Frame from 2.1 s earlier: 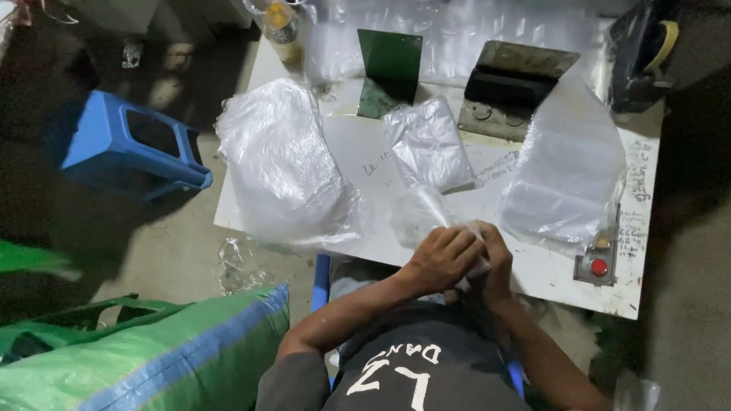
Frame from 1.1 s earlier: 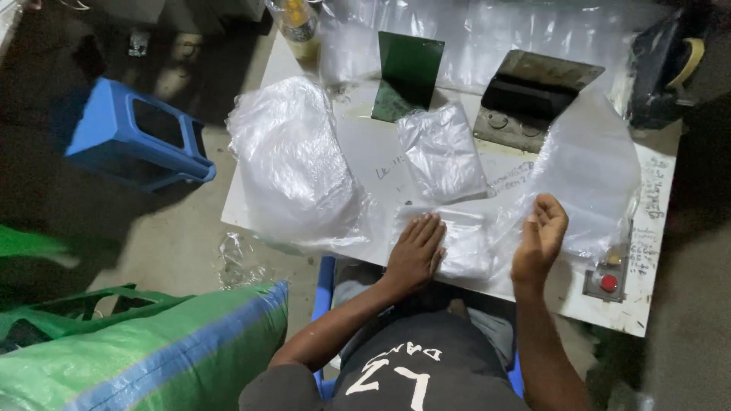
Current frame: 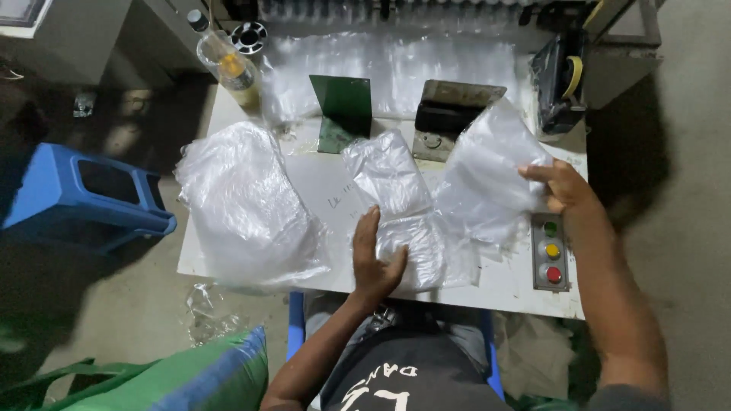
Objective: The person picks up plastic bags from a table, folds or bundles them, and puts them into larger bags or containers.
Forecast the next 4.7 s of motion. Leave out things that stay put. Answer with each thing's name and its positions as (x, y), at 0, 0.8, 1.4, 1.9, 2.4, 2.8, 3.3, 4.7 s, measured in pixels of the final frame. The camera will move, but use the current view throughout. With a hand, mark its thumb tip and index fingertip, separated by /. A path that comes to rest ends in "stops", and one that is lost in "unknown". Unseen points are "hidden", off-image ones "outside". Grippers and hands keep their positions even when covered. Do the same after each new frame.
wrapped packet of folded plastic bags: (417, 251) (399, 255) (399, 255) (403, 274) (417, 260) (408, 261) (394, 279) (444, 269)
stack of clear plastic bags: (493, 177) (425, 351) (409, 340) (393, 242) (409, 245) (404, 246) (397, 258) (455, 256)
left hand: (403, 244)/(377, 214) (397, 329)/(396, 338) (377, 287)/(409, 311) (372, 269)/(357, 249) (391, 263)/(384, 239) (389, 258)/(362, 231) (369, 275)/(366, 263) (325, 239)/(327, 241)
right hand: (519, 172)/(521, 163) (434, 345)/(393, 323) (427, 356)/(412, 322) (420, 264)/(428, 243) (365, 280)/(360, 248) (431, 245)/(433, 239) (420, 288)/(416, 269) (473, 280)/(464, 263)

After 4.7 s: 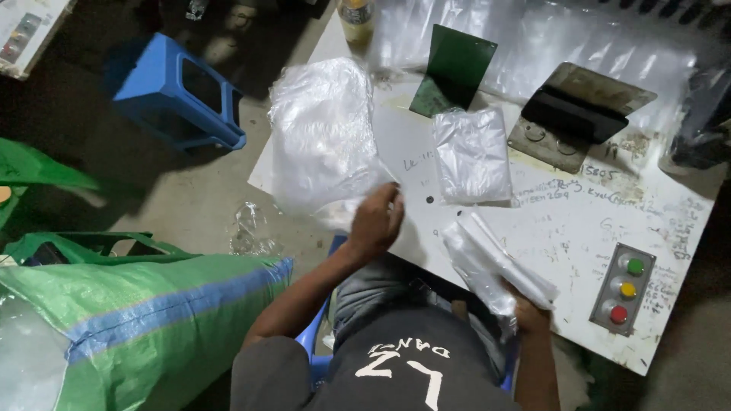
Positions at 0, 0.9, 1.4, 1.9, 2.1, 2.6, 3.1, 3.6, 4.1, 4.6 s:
wrapped packet of folded plastic bags: (493, 268) (517, 266) (538, 268) (494, 253) (510, 254) (527, 250) (514, 218) (506, 251) (492, 258) (478, 288)
stack of clear plastic bags: (511, 259) (521, 262) (551, 262) (510, 240) (527, 247) (541, 251) hidden hidden hidden hidden
clear plastic wrapper bag: (360, 188) (464, 245) (448, 241) (463, 232) (473, 228) (519, 219) (519, 215) hidden hidden hidden
left hand: (400, 197)/(400, 200) (447, 270)/(447, 259) (404, 231)/(405, 237) (453, 241)/(445, 249) (460, 235)/(459, 230) (493, 264)/(491, 265) (531, 339)/(550, 333) (497, 264)/(511, 245) (476, 257)/(475, 239) (508, 243)/(506, 235)
right hand: (520, 290)/(518, 269) (517, 292)/(525, 263) (547, 288)/(553, 259) (511, 258)/(516, 255) (511, 279)/(509, 267) (522, 259)/(536, 255) (556, 239)/(529, 236) (516, 230)/(520, 206) (509, 247)/(530, 231) (526, 252)/(524, 247)

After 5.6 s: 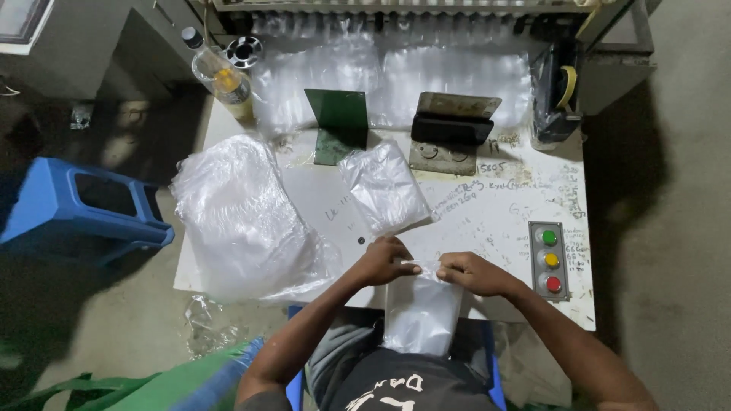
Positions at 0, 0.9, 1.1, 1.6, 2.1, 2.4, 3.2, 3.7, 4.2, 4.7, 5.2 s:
wrapped packet of folded plastic bags: (423, 311) (374, 244) (389, 247) (390, 255) (418, 257) (392, 205) (392, 205) (392, 205) (428, 172) (415, 168) (415, 168)
stack of clear plastic bags: (314, 86) (314, 86) (314, 86) (314, 86) (314, 86) (314, 86) (310, 79) (229, 59) (354, 248) (415, 229) (414, 252)
stack of clear plastic bags: (455, 78) (455, 78) (455, 78) (455, 78) (455, 78) (455, 78) (436, 84) (519, 157) (507, 187) stops
left hand: (422, 271)/(411, 267) (383, 263)/(379, 257) (413, 265)/(410, 262) (429, 277)/(429, 278) (366, 207)/(373, 201) (261, 133)/(275, 150) (299, 81)/(297, 92) (259, 98)/(241, 103) (343, 265)/(337, 248) (395, 250)/(389, 243) (377, 278)/(377, 273)
right hand: (436, 271)/(447, 282) (576, 115)/(579, 127) (571, 133)/(569, 137) (450, 239)/(460, 253) (411, 251)/(422, 230) (482, 133)/(495, 132) (475, 92)/(482, 92) (514, 213)/(526, 169) (424, 220)/(421, 188) (431, 237)/(438, 222) (458, 285)/(458, 276)

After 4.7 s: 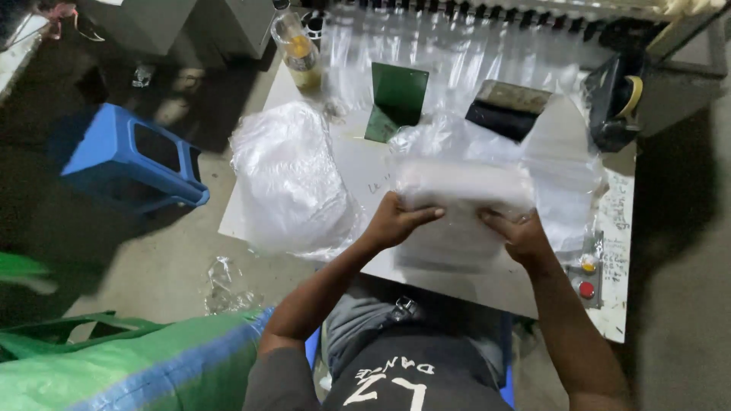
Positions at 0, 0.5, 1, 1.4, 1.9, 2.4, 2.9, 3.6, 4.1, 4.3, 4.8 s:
stack of clear plastic bags: (459, 205) (446, 237) (444, 226) (438, 242) (435, 247) (497, 246) (467, 262) (436, 256) (441, 258) (458, 247) (480, 223)
clear plastic wrapper bag: hidden hidden hidden hidden (297, 192) (440, 233) (421, 242) (400, 232) (405, 236) (429, 229) (457, 216)
left hand: (440, 218)/(433, 213) (411, 251)/(411, 247) (412, 198)/(391, 191) (424, 223)/(418, 215) (290, 206)/(281, 210) (409, 208)/(417, 223) (417, 240)/(414, 225) (413, 238)/(411, 234) (414, 231)/(412, 212) (425, 234)/(419, 232) (423, 234)/(436, 222)
right hand: (472, 217)/(481, 204) (482, 281)/(482, 272) (454, 250)/(449, 226) (443, 268)/(444, 253) (428, 256)/(433, 240) (474, 263)/(477, 241) (481, 297)/(474, 268) (476, 270)/(472, 258) (475, 257)/(467, 239) (464, 255)/(456, 236) (468, 243)/(475, 227)

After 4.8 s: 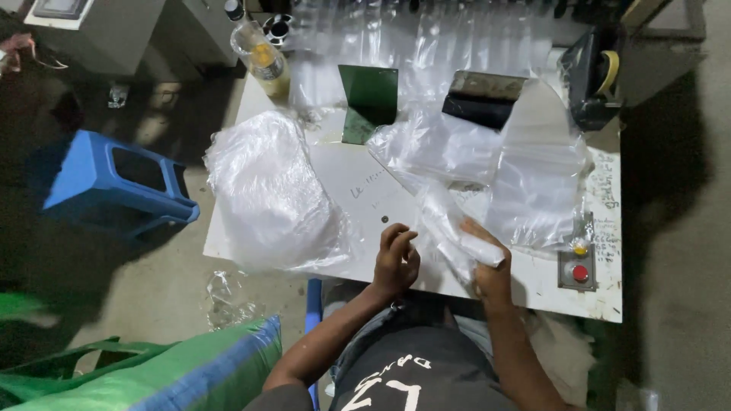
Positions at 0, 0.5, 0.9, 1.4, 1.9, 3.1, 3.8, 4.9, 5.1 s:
stack of clear plastic bags: (459, 234) (422, 224) (451, 212) (395, 236) (409, 231) (415, 234) (415, 234) (396, 255) (392, 246)
stack of clear plastic bags: (537, 171) (537, 171) (537, 171) (537, 171) (537, 171) (505, 289) (441, 353) (414, 232) (420, 235)
clear plastic wrapper bag: (440, 223) (418, 222) (456, 200) hidden hidden hidden hidden hidden hidden
left hand: (408, 244)/(419, 232) (448, 279)/(451, 275) (436, 275)/(436, 273) (407, 241)/(413, 220) (415, 245)/(412, 217) (490, 263)/(497, 239) (405, 317)/(403, 318) (380, 248)/(361, 215) (404, 241)/(395, 212)
right hand: (454, 249)/(459, 232) (455, 227)/(436, 239) (485, 232)/(469, 220) (436, 213)/(424, 210) (388, 253)/(392, 218) (492, 234)/(481, 211) (445, 347)/(409, 331) (423, 258)/(452, 226) (366, 253)/(369, 222)

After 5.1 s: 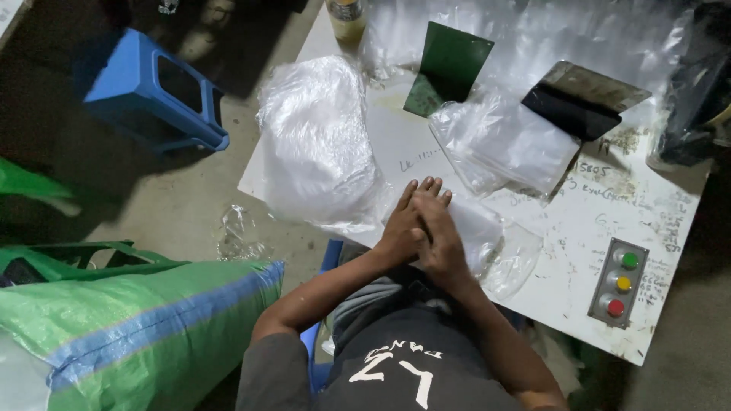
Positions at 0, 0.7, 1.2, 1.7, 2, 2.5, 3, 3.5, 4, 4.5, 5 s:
stack of clear plastic bags: (457, 234) (455, 224) (455, 225) (460, 252) (486, 261) (634, 288) (542, 275) (485, 244) (515, 262) (499, 257) (519, 249)
stack of clear plastic bags: (463, 225) (456, 216) (462, 206) (475, 242) (484, 256) (643, 289) (548, 265) (490, 234) (514, 258) (501, 261) (513, 252)
clear plastic wrapper bag: hidden hidden hidden (324, 155) (322, 146) (492, 247) (482, 227) (452, 220) (500, 231) (476, 223) (495, 224)
left hand: (447, 228)/(446, 195) (439, 212)/(424, 179) (443, 217)/(415, 174) (321, 175)/(306, 173) (337, 177)/(335, 182) (450, 200)/(485, 227) (461, 204)/(459, 215) (452, 238)/(442, 239) (454, 232)/(480, 227) (449, 252)/(462, 245) (480, 263)/(478, 264)
right hand: (411, 231)/(421, 199) (491, 230)/(493, 220) (464, 236)/(471, 219) (469, 292)/(455, 240) (486, 303)/(486, 256) (617, 322)/(627, 309) (544, 305)/(560, 271) (484, 259)/(488, 253) (497, 271)/(501, 258) (485, 274)/(490, 253) (507, 263)/(513, 252)

